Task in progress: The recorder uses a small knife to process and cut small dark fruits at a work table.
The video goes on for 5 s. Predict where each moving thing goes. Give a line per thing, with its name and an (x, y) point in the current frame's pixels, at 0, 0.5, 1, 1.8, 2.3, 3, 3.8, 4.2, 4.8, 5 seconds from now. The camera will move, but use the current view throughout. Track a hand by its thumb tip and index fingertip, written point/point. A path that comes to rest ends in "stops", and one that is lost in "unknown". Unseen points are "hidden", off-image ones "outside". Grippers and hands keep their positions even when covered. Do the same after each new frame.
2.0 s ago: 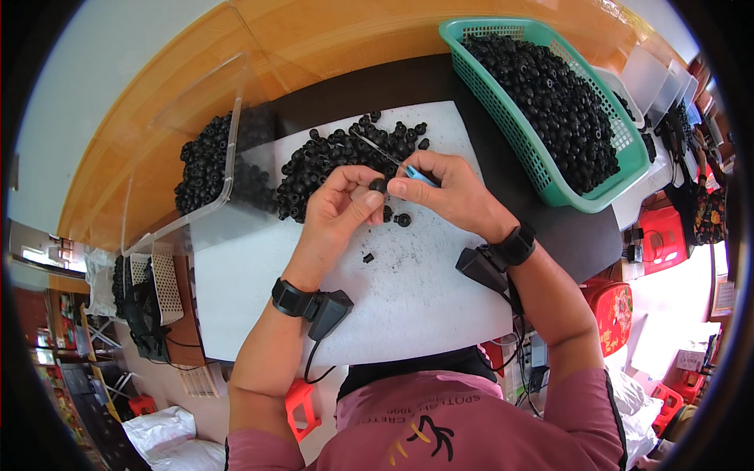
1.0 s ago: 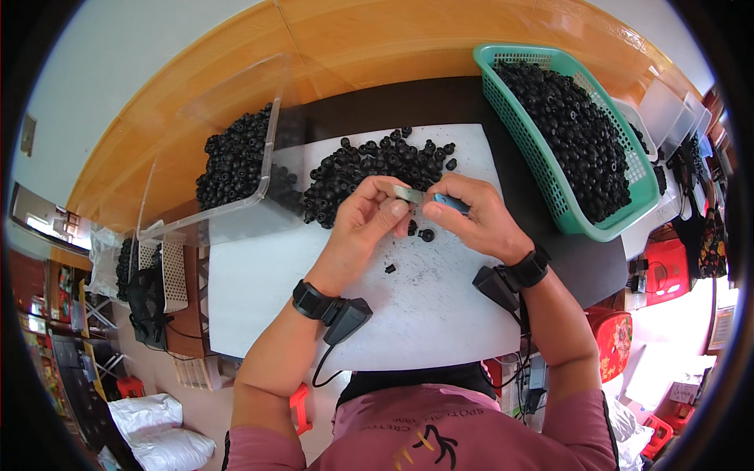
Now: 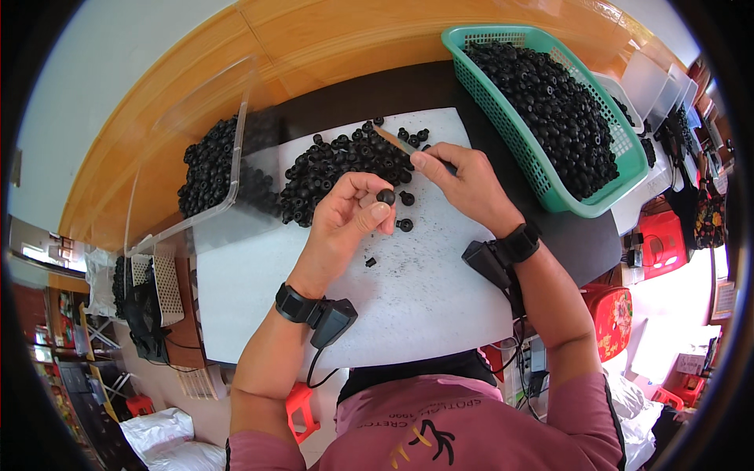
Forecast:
small knife with blue handle: (409, 148) (408, 167) (446, 114) (420, 140) (408, 164) (403, 166) (389, 196) (397, 171) stops
small dark round fruit: (385, 197) (392, 196) (206, 77) hidden hidden hidden hidden hidden hidden hidden
small dark round fruit: (406, 198) (406, 198) (406, 198) (395, 174) (389, 191) (387, 197) (374, 186) (379, 195) (384, 194) (384, 190)
left hand: (385, 206)/(388, 191) (395, 207)/(392, 188) (300, 132)/(321, 101) (395, 185)/(395, 172) (388, 204)/(395, 182) (390, 214)/(388, 190) (370, 197)/(373, 180) (374, 203)/(378, 186) unknown
right hand: (416, 162)/(427, 170) (400, 195)/(406, 198) (435, 145)/(426, 146) (414, 164)/(416, 169) (401, 191)/(404, 201) (398, 193)/(399, 203) (393, 212)/(402, 199) (401, 185)/(413, 180) (394, 198)/(402, 199) (396, 198)/(400, 198)

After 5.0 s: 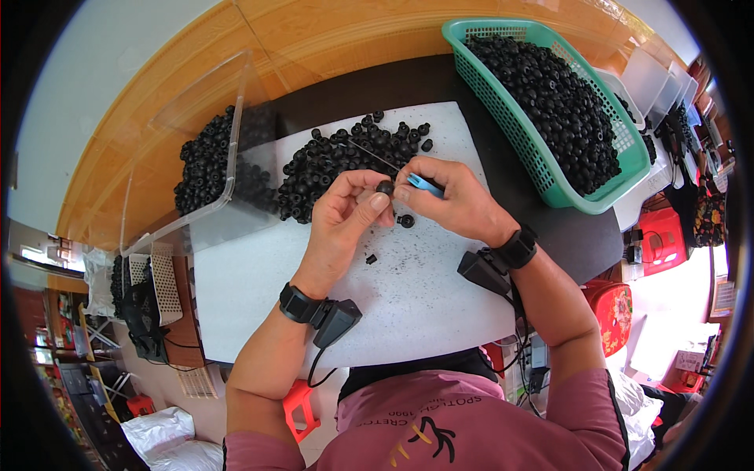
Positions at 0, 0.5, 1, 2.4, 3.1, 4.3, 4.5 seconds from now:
small knife with blue handle: (399, 171) (421, 133) (419, 124) (406, 166) (405, 162) (406, 148) (395, 172)
small dark round fruit: (406, 220) (406, 220) (407, 217) (392, 197) (388, 191) (378, 194) (378, 188)
left hand: (383, 198)/(385, 180) (224, 136)/(249, 99) (404, 223)/(403, 207) (395, 212)/(399, 186) (390, 205)/(390, 184) (379, 204)/(381, 184) (377, 200)/(376, 179)
right hand: (397, 196)/(401, 195) (418, 150)/(417, 166) (425, 138)/(417, 159) (403, 192)/(405, 203) (401, 189)/(404, 198) (410, 167)/(422, 173) (393, 198)/(402, 197)

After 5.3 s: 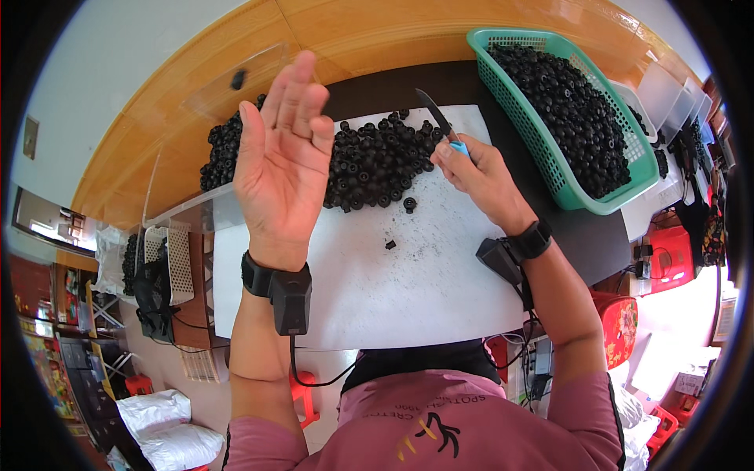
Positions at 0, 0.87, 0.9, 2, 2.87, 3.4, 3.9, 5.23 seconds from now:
small knife with blue handle: (447, 128) (435, 144) (435, 145) (437, 150) (437, 148) (430, 151) (412, 186) (411, 185)
small dark round fruit: (410, 204) (411, 176) (411, 177) (414, 186) (410, 184) (406, 183) (402, 176) (402, 175)
left hand: (249, 102)/(292, 67) (412, 194)/(407, 176) (412, 189)/(406, 171) (416, 202)/(411, 184) (411, 197)/(411, 180) (403, 190)/(406, 178) (395, 186)/(400, 173) (396, 186)/(401, 171)
right hand: (443, 148)/(437, 165) (429, 165)/(431, 175) (427, 166)/(430, 175) (425, 184)/(427, 184) (422, 182)/(425, 184) (419, 179)/(418, 179) (417, 200)/(423, 188) (419, 197)/(422, 186)

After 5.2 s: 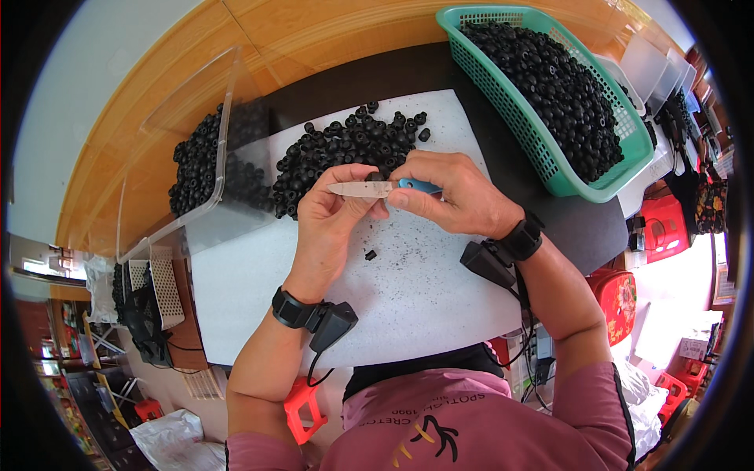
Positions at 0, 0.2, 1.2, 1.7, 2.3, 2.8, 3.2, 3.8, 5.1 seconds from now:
small knife with blue handle: (386, 187) (387, 187) (403, 164) (451, 93) (482, 76) (463, 90) (421, 124) (417, 129) (400, 155)
small dark round fruit: (375, 178) (377, 180) (391, 190) (177, 102) hidden hidden hidden hidden hidden
small dark round fruit: (421, 118) (421, 118) (421, 118) (421, 118) (417, 117) (414, 116) (391, 160) (395, 172) (386, 171)
right hand: (397, 201)/(399, 187) (396, 201)/(399, 186) (399, 190)/(406, 190) (447, 105)/(429, 134) (479, 87)/(451, 108) (448, 103)/(441, 118) (408, 160)/(407, 165) (405, 169)/(407, 175) (406, 171)/(405, 168)

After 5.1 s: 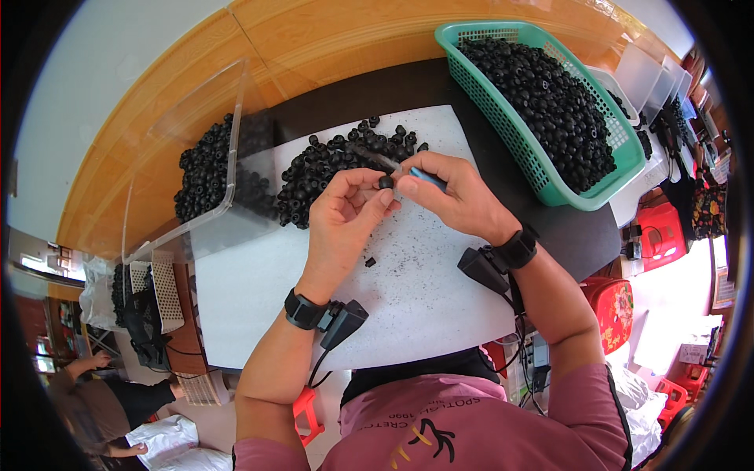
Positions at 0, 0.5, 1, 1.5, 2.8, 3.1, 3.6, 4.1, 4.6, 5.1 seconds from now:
small knife with blue handle: (398, 167) (390, 190) (389, 189) (389, 188) (388, 189) (389, 189) (393, 171) (412, 163) (448, 99) (460, 92)
small dark round fruit: (385, 183) (377, 179) (376, 178) (376, 179) (377, 179) (377, 178) (375, 179) (396, 190) (222, 86) hidden
left hand: (388, 195)/(384, 176) (372, 192)/(373, 175) (370, 191)/(374, 175) (371, 191)/(375, 175) (371, 191)/(374, 173) (372, 192)/(375, 173) (371, 190)/(376, 175) (400, 204)/(395, 186) (197, 111)/(228, 84) (423, 153)/(415, 146)
right hand: (404, 182)/(403, 180) (400, 201)/(401, 185) (400, 201)/(401, 185) (398, 201)/(403, 185) (396, 201)/(403, 188) (395, 202)/(405, 188) (396, 187)/(403, 182) (407, 190)/(414, 193) (447, 116)/(436, 138) (459, 107)/(442, 126)

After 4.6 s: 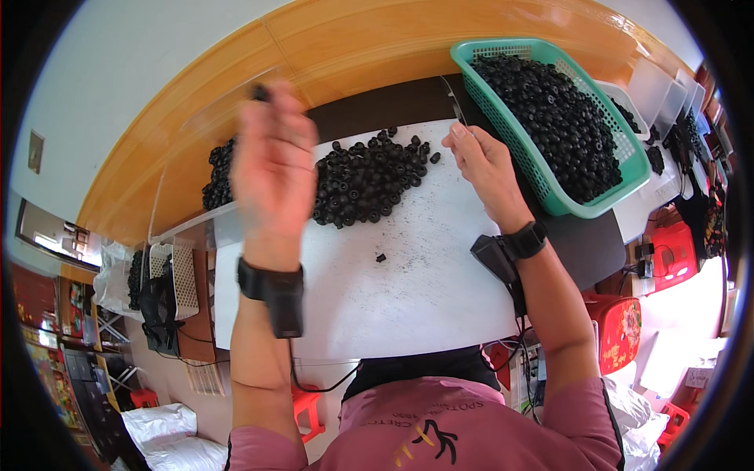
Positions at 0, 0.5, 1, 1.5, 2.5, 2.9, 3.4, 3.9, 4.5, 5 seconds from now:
small knife with blue handle: (458, 113) (469, 107) (432, 142) (414, 165) (419, 160) (415, 163) (394, 199) (415, 164) (405, 173) (444, 129)
small dark round fruit: (435, 157) (426, 163) (418, 169) (394, 186) (396, 195) (393, 196) (382, 189) (378, 194) (389, 198) (229, 129)
left hand: (238, 112)/(265, 91) (436, 163)/(430, 156) (415, 173)/(412, 166) (401, 196)/(400, 181) (397, 207)/(391, 196) (394, 209)/(391, 192) (379, 200)/(378, 184) (375, 202)/(380, 187) (389, 207)/(389, 190) (266, 113)/(287, 89)
right hand: (456, 128)/(447, 148) (467, 120)/(453, 138) (428, 157)/(431, 161) (406, 187)/(408, 195) (406, 191)/(400, 192) (404, 195)/(404, 194) (399, 212)/(401, 197) (416, 180)/(420, 169) (402, 194)/(404, 200) (435, 153)/(429, 165)

